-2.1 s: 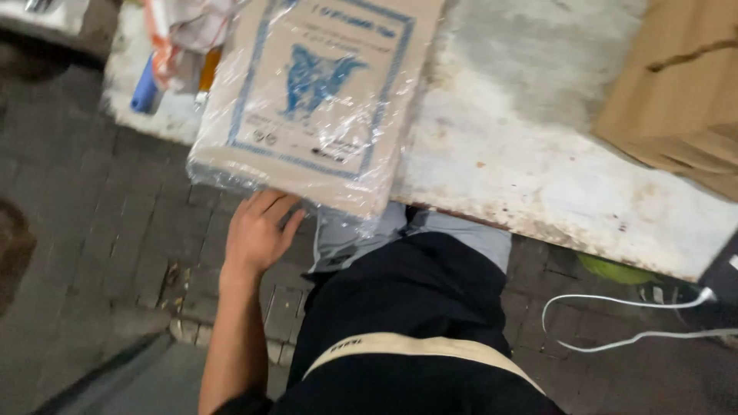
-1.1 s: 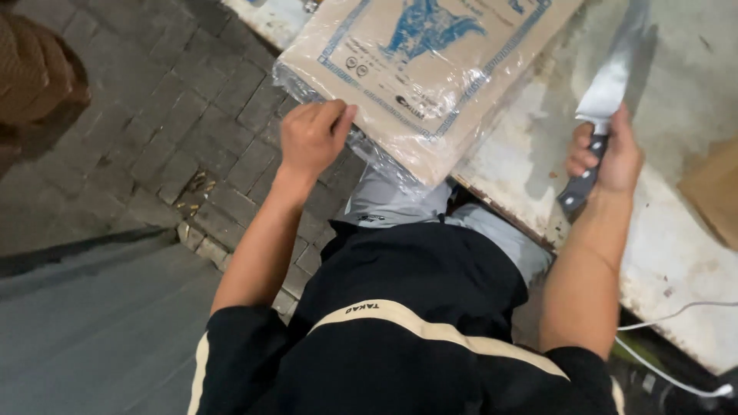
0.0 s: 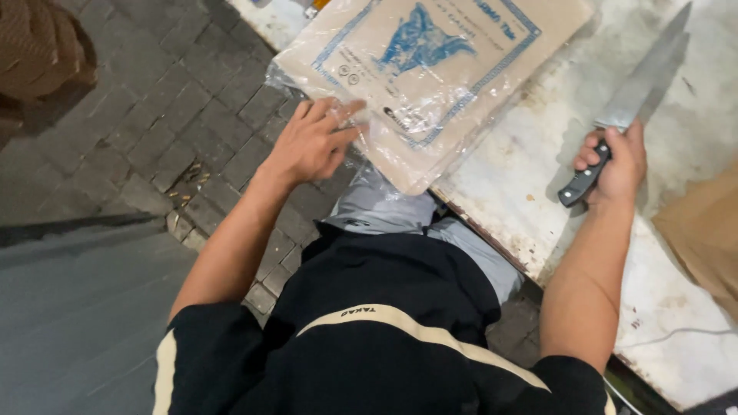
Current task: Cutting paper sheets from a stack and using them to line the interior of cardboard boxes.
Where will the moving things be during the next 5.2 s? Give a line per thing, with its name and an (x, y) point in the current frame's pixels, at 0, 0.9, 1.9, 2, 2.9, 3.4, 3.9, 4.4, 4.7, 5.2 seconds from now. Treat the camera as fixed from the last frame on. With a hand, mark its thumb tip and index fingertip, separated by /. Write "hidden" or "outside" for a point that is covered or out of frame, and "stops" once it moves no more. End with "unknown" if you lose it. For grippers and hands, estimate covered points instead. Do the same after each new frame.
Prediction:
large kitchen knife with black handle: (627, 106) (618, 117) (627, 216) (628, 218) (633, 223) stops
sheet of brown wrapping paper: (421, 81) (317, 150) (708, 50) outside (528, 165) (542, 151) (615, 187) (556, 179) (527, 184) (537, 160)
left hand: (341, 143)/(365, 126) (252, 220)/(251, 217) outside (469, 39)/(457, 43) (394, 226)/(439, 202) (504, 74)/(507, 49) (627, 4)/outside (444, 138)/(465, 147) (430, 145)/(434, 155) (442, 130)/(434, 130)
right hand: (606, 130)/(615, 123) (595, 137)/(608, 113) (601, 251)/(618, 234) (601, 253)/(620, 237) (554, 264)/(554, 236) (607, 207)/(631, 193) (723, 285)/(725, 247) (572, 278)/(576, 262) (567, 267)/(553, 254) (574, 247)/(608, 246)

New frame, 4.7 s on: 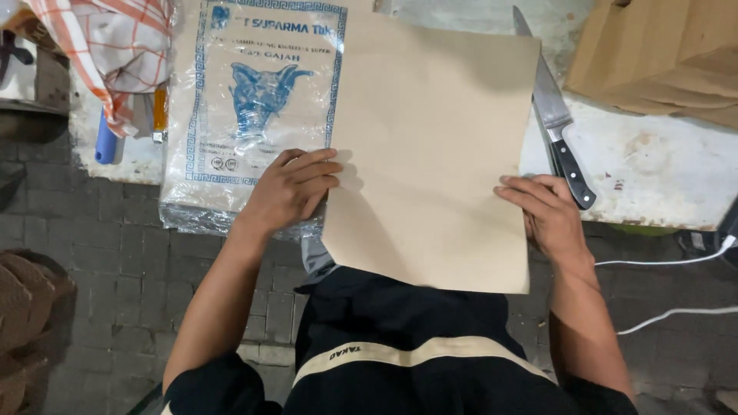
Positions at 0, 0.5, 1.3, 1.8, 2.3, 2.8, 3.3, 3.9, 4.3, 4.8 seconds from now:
large kitchen knife with black handle: (553, 111) (553, 111) (553, 111) (553, 111) (553, 111) (553, 111) (553, 111) (594, 200) (602, 208) (597, 204)
sheet of brown wrapping paper: (429, 152) (429, 120) (424, 134) (434, 140) (434, 143) (451, 124) (443, 124) (431, 119) (437, 123) (433, 125)
left hand: (327, 181)/(336, 186) (334, 153)/(331, 155) (353, 192)/(346, 197) (423, 135)/(398, 100) (405, 118)/(378, 111) (404, 114)/(379, 126) (397, 116)/(383, 119) (391, 112)/(378, 111) stops
right hand: (516, 195)/(498, 190) (515, 168)/(542, 146) (515, 155)/(526, 148) (528, 140)/(525, 135) (529, 136)/(540, 123) (468, 179)/(492, 146) (544, 170)/(557, 152) (626, 269)/(635, 261) (629, 270)/(638, 269) (599, 259)/(621, 261)

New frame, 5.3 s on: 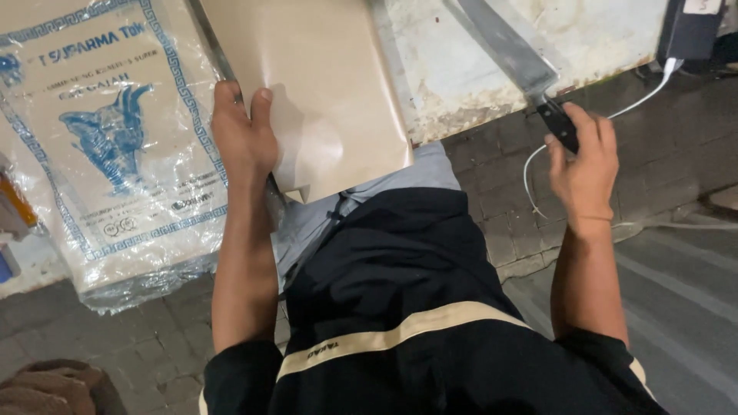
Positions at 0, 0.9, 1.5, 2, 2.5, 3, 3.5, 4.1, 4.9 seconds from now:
large kitchen knife with black handle: (529, 71) (466, 31) stops
sheet of brown wrapping paper: (309, 81) (328, 63) (322, 68) (322, 70) (326, 70) (323, 74) stops
left hand: (260, 90)/(249, 96) (267, 71)/(266, 78) (298, 111)/(287, 91) (293, 159)/(300, 167) (294, 168)/(288, 175) (282, 170)/(292, 174) (287, 171)/(294, 170) (285, 172)/(294, 176) (312, 176)/(322, 155)
right hand: (553, 136)/(566, 107) (525, 82)/(532, 53) (369, 142)/(375, 118) (368, 137)/(374, 113) (374, 131)/(389, 93) (372, 138)/(389, 95) (392, 109)/(404, 65) (384, 123)/(403, 57) (386, 125)/(400, 63)

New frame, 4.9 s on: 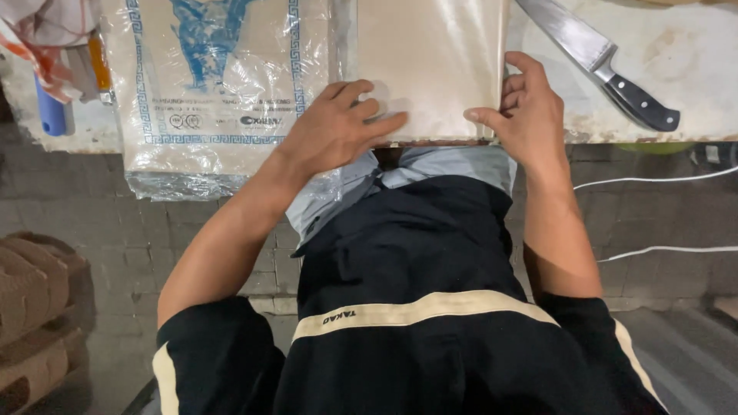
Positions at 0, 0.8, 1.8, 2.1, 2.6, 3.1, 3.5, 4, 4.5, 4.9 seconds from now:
large kitchen knife with black handle: (586, 46) (586, 46) (586, 46) (586, 46) (586, 46) (586, 46) (586, 46) (586, 46) (572, 63) (556, 189)
sheet of brown wrapping paper: (429, 44) (435, 29) (414, 22) (414, 15) (412, 10) (415, 14) (415, 17) (418, 14) (421, 23) (428, 19)
left hand: (382, 136)/(402, 119) (442, 129)/(470, 89) (446, 146)/(483, 102) (448, 148)/(485, 102) (448, 147)/(484, 100) (449, 143)/(485, 99) (442, 137)/(483, 101) (451, 138)/(497, 93) (459, 140)/(482, 76) (453, 106)/(454, 114)
right hand: (470, 113)/(508, 58) (478, 128)/(474, 75) (487, 83)/(479, 35) (483, 25)/outside outside unknown

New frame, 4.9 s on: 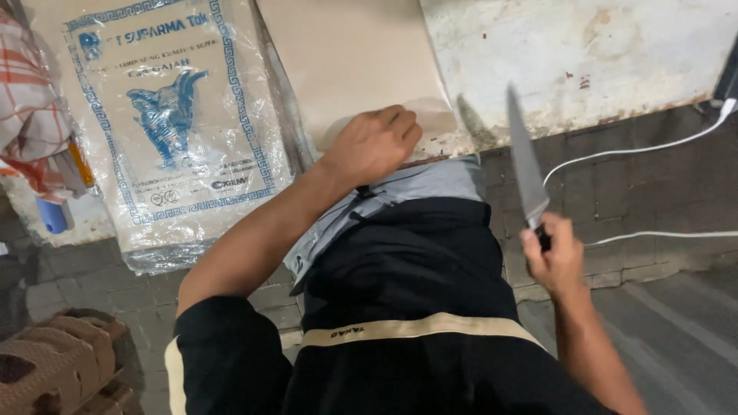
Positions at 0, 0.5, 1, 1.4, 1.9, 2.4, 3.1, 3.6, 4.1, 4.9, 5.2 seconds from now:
large kitchen knife with black handle: (530, 184) (494, 207) (484, 191) (475, 177) (476, 168) (476, 169) (480, 176) (482, 192) (477, 176) (485, 185) (485, 181)
sheet of brown wrapping paper: (355, 60) (361, 60) (396, 52) (392, 52) (391, 49) (392, 46) (389, 49) (387, 74) stops
left hand: (401, 132)/(404, 139) (437, 140)/(428, 121) (470, 136)/(461, 63) (479, 140)/(473, 63) (479, 140)/(471, 62) (477, 141)/(471, 62) (475, 145)/(471, 63) (472, 138)/(466, 65) (470, 139)/(463, 66) (469, 143)/(464, 68) (467, 148)/(466, 72)
right hand: (528, 236)/(540, 221) (498, 251)/(510, 233) (489, 244)/(483, 220) (475, 226)/(465, 209) (473, 219)/(464, 203) (469, 221)/(471, 220) (476, 225)/(474, 217) (478, 236)/(470, 218) (471, 224)/(470, 221) (484, 227)/(484, 213) (482, 222)/(481, 212)

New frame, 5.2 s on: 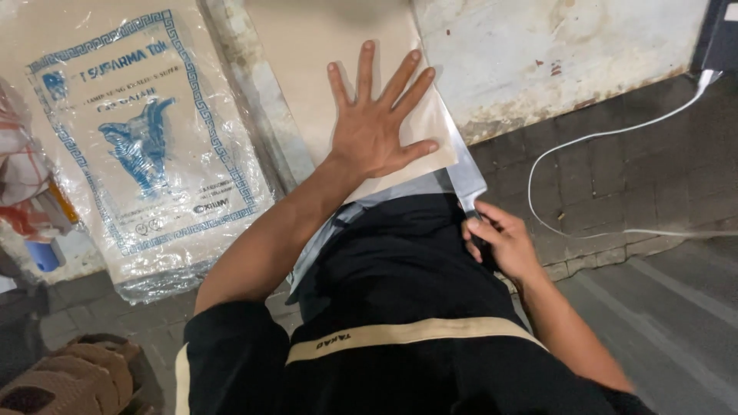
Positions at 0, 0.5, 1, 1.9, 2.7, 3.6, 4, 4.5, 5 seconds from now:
large kitchen knife with black handle: (466, 175) (464, 171) (459, 159) (463, 173) (458, 157) (450, 138) (454, 144) (451, 143) (450, 149)
sheet of brown wrapping paper: (352, 83) (362, 90) (359, 95) (369, 124) (364, 120) (367, 125) (367, 128) (363, 135) (365, 144)
left hand: (441, 146)/(431, 67) (434, 116)/(422, 44) (423, 104)/(403, 35) (428, 131)/(414, 59) (421, 108)/(407, 39) (431, 84)/(409, 12) (430, 85)/(411, 8) (433, 109)/(418, 30) (433, 124)/(423, 46)
right hand: (467, 217)/(467, 205) (464, 221)/(453, 206) (454, 202)/(449, 194) (457, 221)/(447, 214) (454, 201)/(444, 189) (447, 185)/(433, 171) (450, 186)/(441, 168) (444, 191)/(438, 173) (445, 196)/(436, 179)

